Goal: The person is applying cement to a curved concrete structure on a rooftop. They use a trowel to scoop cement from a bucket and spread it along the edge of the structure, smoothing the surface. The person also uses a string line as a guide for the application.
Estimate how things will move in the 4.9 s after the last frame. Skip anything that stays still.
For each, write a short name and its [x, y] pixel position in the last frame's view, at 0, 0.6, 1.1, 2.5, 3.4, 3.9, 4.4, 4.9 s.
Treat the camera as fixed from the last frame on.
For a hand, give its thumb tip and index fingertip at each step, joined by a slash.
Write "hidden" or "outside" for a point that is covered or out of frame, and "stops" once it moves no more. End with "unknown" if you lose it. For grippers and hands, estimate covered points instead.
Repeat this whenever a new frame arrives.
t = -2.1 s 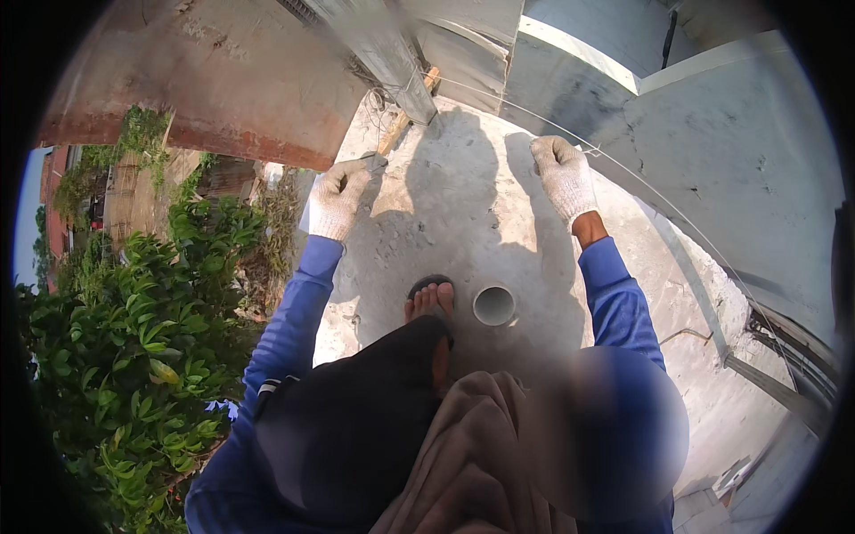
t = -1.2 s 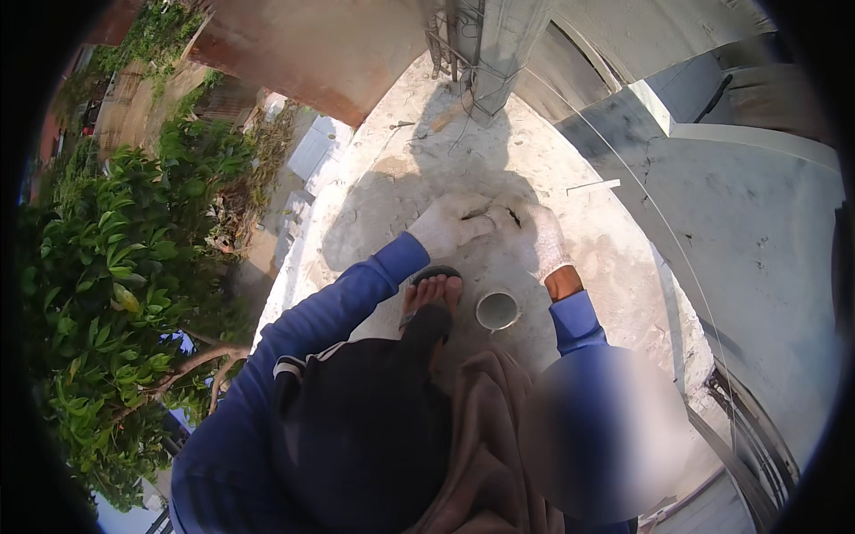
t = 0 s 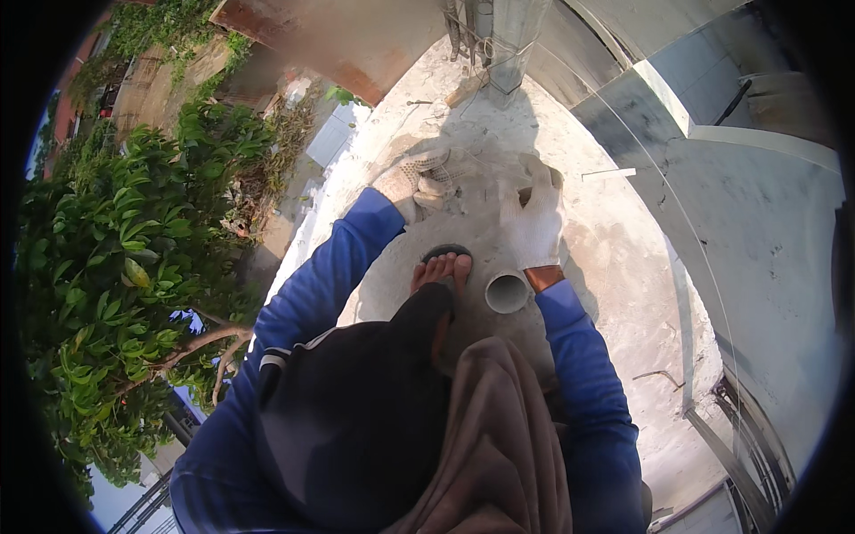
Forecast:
thin white string line: [474, 167] [465, 200] [478, 164] [485, 84] [484, 178] [501, 148] [496, 116] [451, 98]
left hand: [423, 158]/[446, 160] [458, 170]/[467, 176] [446, 167]/[446, 167] [413, 72]/[428, 71] [478, 138]/[481, 140] [498, 130]/[497, 127] [438, 128]/[441, 130] [389, 75]/[398, 70]
right hand: [503, 185]/[519, 159] [482, 208]/[490, 195] [516, 174]/[511, 168] [510, 81]/[503, 83] [493, 206]/[488, 201] [505, 169]/[514, 139] [548, 106]/[544, 103] [495, 87]/[490, 74]

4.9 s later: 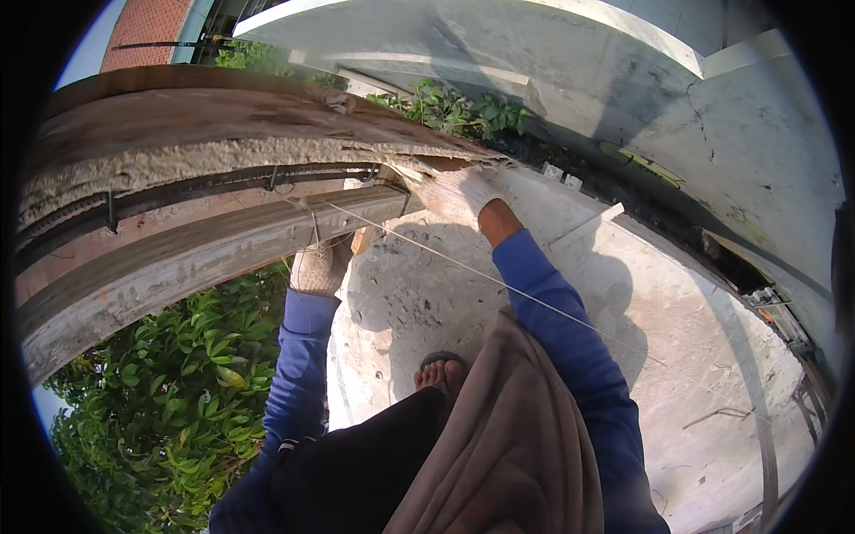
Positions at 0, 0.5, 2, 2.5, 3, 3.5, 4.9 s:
thin white string line: [381, 214] [400, 193] [432, 180] [433, 181] [436, 181] [440, 186] [424, 193]
left hand: [318, 219]/[330, 203] [324, 199]/[333, 184] [324, 193]/[333, 179] [323, 193]/[332, 178] [324, 192]/[334, 178] [323, 197]/[331, 184] [332, 201]/[341, 188]
right hand: [410, 187]/[404, 169] [433, 195]/[439, 193] [436, 191]/[433, 187] [409, 183]/[409, 177] [418, 185]/[424, 176] [402, 173]/[415, 185] [418, 181]/[411, 161]

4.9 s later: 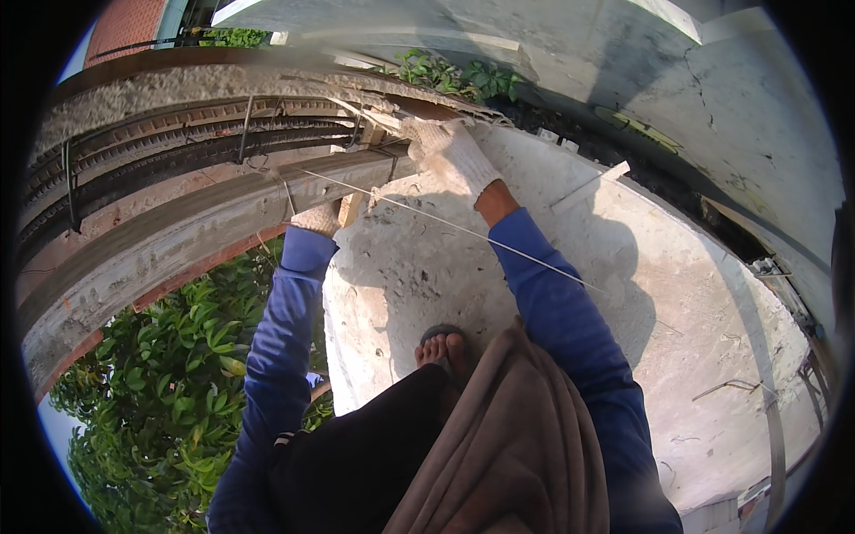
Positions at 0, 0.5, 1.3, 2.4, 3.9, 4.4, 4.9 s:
thin white string line: [414, 160] [389, 228] [421, 227] [420, 230] [381, 195] [401, 192] [421, 195]
left hand: [318, 177]/[327, 163] [338, 224]/[348, 214] [369, 211]/[359, 188] [390, 210]/[404, 209] [344, 181]/[359, 170] [371, 177]/[395, 173] [398, 160]/[404, 138]
right hand: [406, 148]/[397, 127] [411, 231]/[414, 213] [453, 249]/[459, 232] [431, 242]/[434, 228] [376, 226]/[384, 209] [408, 190]/[420, 177] [421, 230]/[422, 206]

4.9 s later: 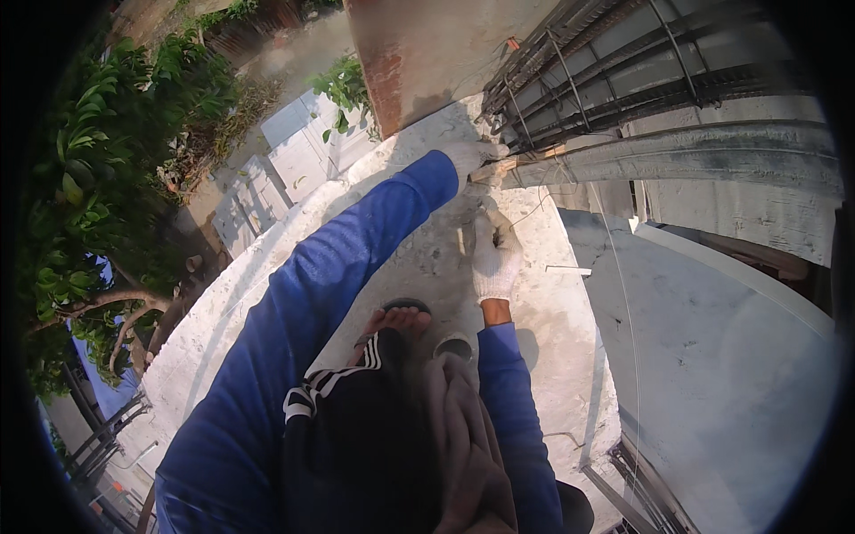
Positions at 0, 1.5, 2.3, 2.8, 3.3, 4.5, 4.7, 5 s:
thin white string line: [486, 198] [473, 136] [493, 143] [489, 140] [485, 138] [518, 147] [492, 147] [472, 146]
left hand: [490, 164]/[500, 154] [486, 153]/[484, 115] [483, 150]/[480, 134] [485, 146]/[489, 135] [471, 175]/[480, 151] [500, 132]/[498, 125] [485, 128]/[478, 119] [483, 131]/[481, 124]
right hand: [478, 220]/[484, 206] [483, 139]/[487, 128] [505, 141]/[510, 131] [507, 138]/[512, 124] [494, 145]/[499, 127] [507, 169]/[515, 149] [492, 169]/[502, 150] [472, 193]/[476, 187]

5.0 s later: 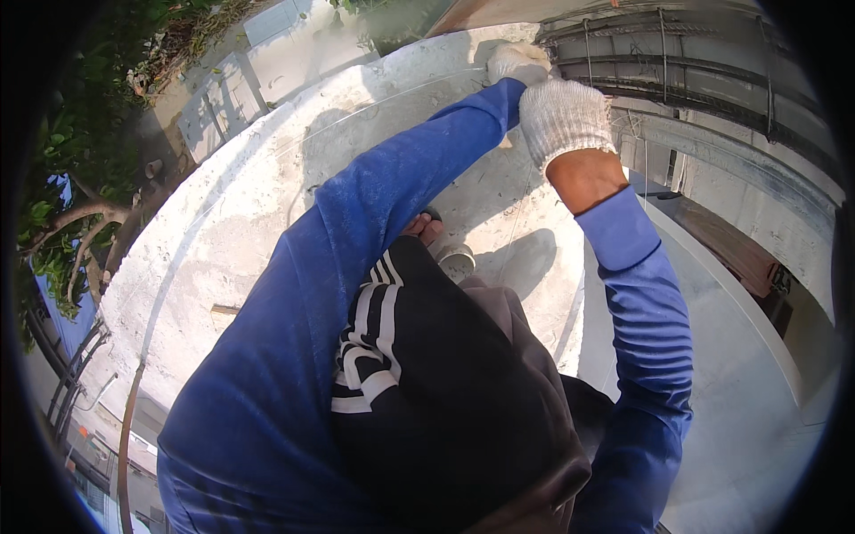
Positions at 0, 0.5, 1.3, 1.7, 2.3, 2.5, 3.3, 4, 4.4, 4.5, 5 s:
thin white string line: [545, 77] [546, 120] [596, 145] [611, 179] [573, 250] [571, 257] [576, 326] [538, 363] [542, 375] [546, 375] [574, 405]
small wooden spool wound with string: hidden hidden [469, 328] [469, 328] [469, 328] [469, 328] [469, 328] [469, 328] [469, 328] [489, 331] [571, 380]
left hand: [553, 68]/[552, 61] [564, 64]/[565, 58] [567, 65]/[565, 66] [559, 72]/[560, 71] [557, 65]/[558, 63] [558, 60]/[557, 57] [552, 255]/[552, 250] [563, 363]/[559, 355] [568, 397]/[565, 388] [566, 405]/[561, 397] [570, 414]/[565, 406]
right hand: [541, 121]/[543, 116] [532, 169]/[536, 166] [600, 192]/[593, 188] [624, 237]/[622, 222] [576, 277]/[574, 270] [574, 284]/[574, 276] [576, 359]/[572, 352] [517, 369]/[521, 364] [510, 372]/[514, 367] [500, 362]/[506, 361] [564, 405]/[571, 400]

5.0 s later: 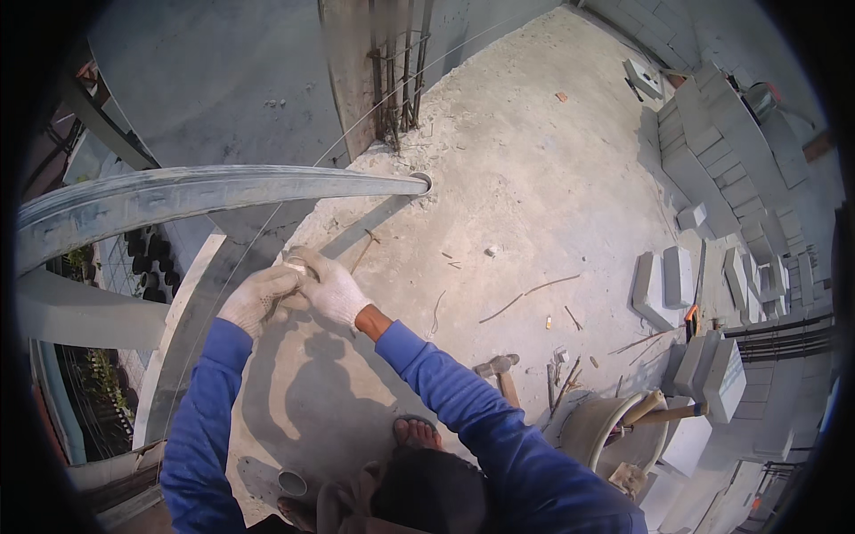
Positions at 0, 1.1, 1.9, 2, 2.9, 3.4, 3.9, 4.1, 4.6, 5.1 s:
thin white string line: [291, 264] [277, 187] [350, 163] [363, 157] [413, 203] [396, 173] [401, 166] hidden hidden hidden
small wooden spool wound with string: [295, 267] [289, 175] [405, 140] [422, 124] [447, 163] [415, 204] [399, 213] [405, 232] hidden hidden
left hand: [294, 274]/[304, 273] [276, 206]/[288, 212] [312, 206]/[316, 198] [314, 206]/[320, 197] [358, 307]/[348, 303] [392, 176]/[388, 185] [410, 164]/[408, 166] [407, 166]/[407, 172] [446, 117]/[441, 127] outside/[555, 9]
right hand: [305, 276]/[307, 249] [284, 180]/[288, 173] [417, 114]/[412, 110] [438, 105]/[437, 102] [472, 135]/[471, 140] [453, 166]/[451, 170] [439, 170]/[437, 178] [442, 169]/[435, 175] [495, 135]/[485, 157] [534, 103]/[507, 130]

